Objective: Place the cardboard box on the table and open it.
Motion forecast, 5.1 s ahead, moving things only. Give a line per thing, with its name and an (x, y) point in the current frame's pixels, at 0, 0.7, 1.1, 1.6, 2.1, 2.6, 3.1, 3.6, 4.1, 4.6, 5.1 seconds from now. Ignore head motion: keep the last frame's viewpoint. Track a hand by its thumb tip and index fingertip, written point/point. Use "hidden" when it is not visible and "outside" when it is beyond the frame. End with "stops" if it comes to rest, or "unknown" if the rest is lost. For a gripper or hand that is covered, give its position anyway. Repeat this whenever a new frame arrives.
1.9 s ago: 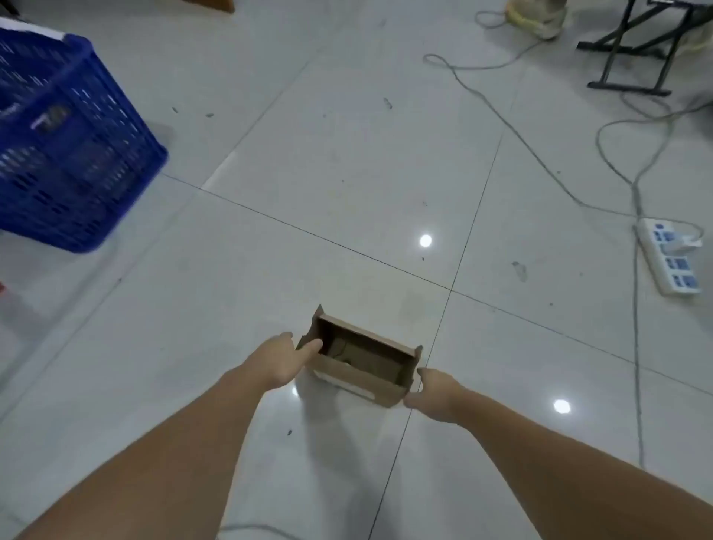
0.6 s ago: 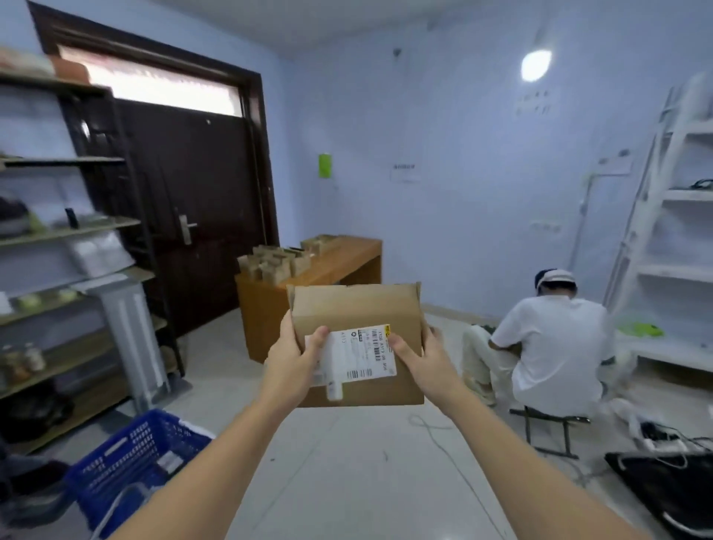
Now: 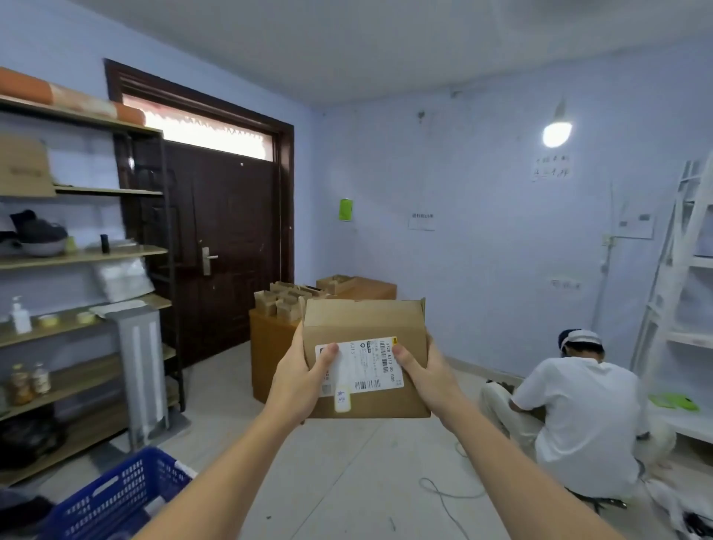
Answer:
small cardboard box with shipping label: (365, 359) (379, 308) (375, 288) (369, 268) (368, 258) (354, 252) (342, 251) (321, 254) (319, 257) (328, 271) (344, 287)
left hand: (335, 341)/(318, 318) (362, 298)/(352, 286) (364, 279)/(351, 274) (361, 261)/(353, 258) (361, 254)/(354, 250) (348, 248)/(342, 245) (336, 249)/(333, 244) (317, 251)/(310, 250) (316, 253)/(307, 252) (325, 270)/(319, 267) (341, 288)/(334, 283)
right hand: (394, 341)/(409, 324) (394, 298)/(407, 293) (387, 278)/(400, 273) (378, 261)/(388, 257) (375, 253)/(381, 249) (360, 248)/(365, 244) (347, 247)/(350, 245) (326, 251)/(327, 248) (323, 254)/(322, 254) (333, 268)/(330, 264) (347, 285)/(346, 278)

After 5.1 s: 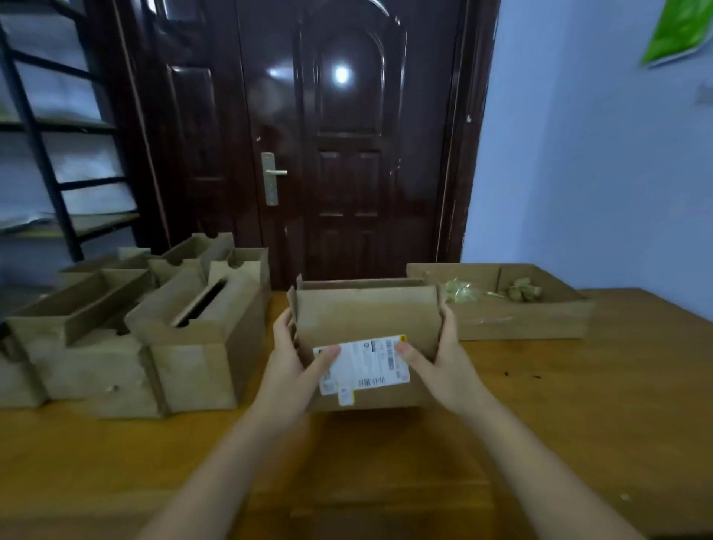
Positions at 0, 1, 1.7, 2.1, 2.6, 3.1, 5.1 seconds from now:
left hand: (338, 346)/(300, 300) (319, 259)/(335, 257) (325, 304)/(322, 279) (333, 324)/(321, 284) (339, 375)/(319, 287) (351, 333)/(343, 303) (339, 390)/(325, 349)
right hand: (396, 343)/(429, 294) (405, 267)/(404, 252) (405, 302)/(407, 274) (418, 308)/(416, 277) (407, 358)/(420, 303) (399, 340)/(397, 292) (405, 401)/(423, 330)

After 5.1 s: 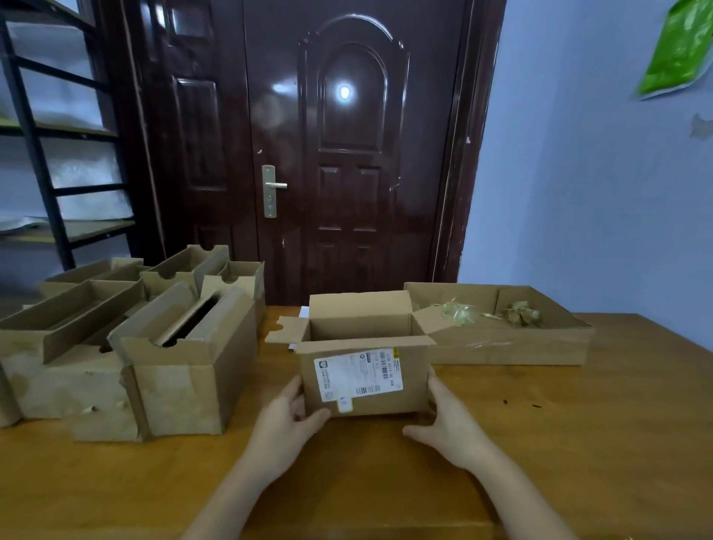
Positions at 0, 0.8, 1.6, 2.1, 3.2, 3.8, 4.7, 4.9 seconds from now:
small cardboard box with shipping label: (364, 362) (367, 343) (346, 387) (363, 385) stops
left hand: (332, 416)/(319, 372) (324, 305)/(323, 324) (333, 396)/(330, 350) (368, 433)/(358, 359) (382, 420)/(364, 362) (373, 391)/(364, 362) (380, 414)/(363, 362) (377, 407)/(363, 366)
right hand: (400, 430)/(421, 354) (414, 311)/(414, 296) (384, 324)/(397, 309) (371, 415)/(363, 362) (380, 375)/(370, 362) (383, 404)/(377, 374) (384, 411)/(375, 374) (387, 414)/(376, 374)

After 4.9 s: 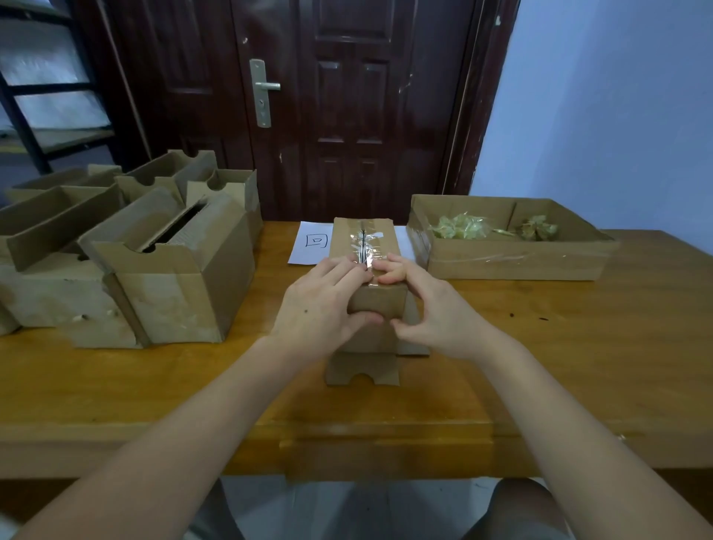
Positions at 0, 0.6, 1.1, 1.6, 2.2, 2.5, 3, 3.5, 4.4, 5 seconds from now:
left hand: (379, 317)/(365, 276) (360, 325)/(365, 269) (362, 310)/(363, 272) (363, 296)/(362, 272) (360, 293)/(355, 275) (391, 312)/(361, 275) (372, 301)/(363, 273) (344, 320)/(352, 255) (362, 318)/(352, 270) (367, 302)/(353, 269)
right hand: (390, 323)/(379, 284) (376, 306)/(379, 281) (379, 301)/(378, 283) (381, 311)/(377, 282) (387, 313)/(376, 281) (398, 321)/(376, 276) (391, 315)/(376, 274) (390, 309)/(381, 272) (388, 307)/(382, 274) (389, 302)/(381, 275)

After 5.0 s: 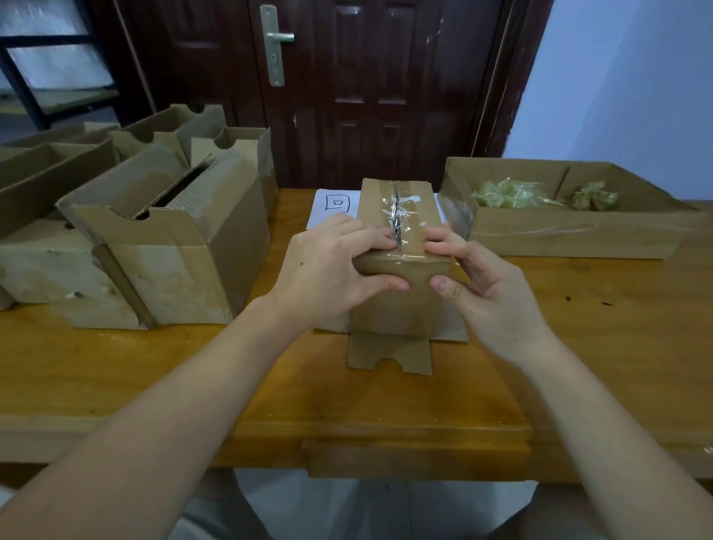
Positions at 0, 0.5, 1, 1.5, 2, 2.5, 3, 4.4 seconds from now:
left hand: (406, 284)/(388, 242) (401, 279)/(384, 243) (391, 298)/(380, 244) (394, 276)/(382, 240) (385, 304)/(368, 227) (372, 286)/(361, 244) (382, 289)/(350, 247) (373, 280)/(348, 245)
right hand: (432, 284)/(424, 250) (432, 284)/(424, 252) (430, 284)/(424, 249) (414, 291)/(416, 247) (388, 285)/(397, 237) (419, 266)/(400, 232) stops

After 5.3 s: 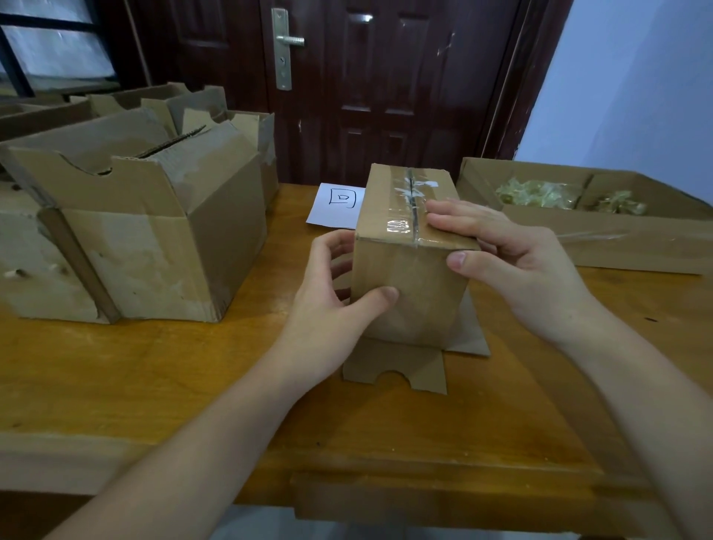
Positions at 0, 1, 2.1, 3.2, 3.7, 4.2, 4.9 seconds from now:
left hand: (398, 287)/(363, 230) (465, 249)/(438, 237) (429, 256)/(434, 242) (404, 258)/(427, 242) (421, 293)/(414, 199) (404, 283)/(386, 197) (390, 211)/(394, 220)
right hand: (448, 260)/(429, 222) (470, 273)/(445, 243) (470, 271)/(444, 243) (468, 270)/(444, 239) (409, 263)/(397, 256) (407, 247)/(396, 222) (426, 222)/(413, 219)

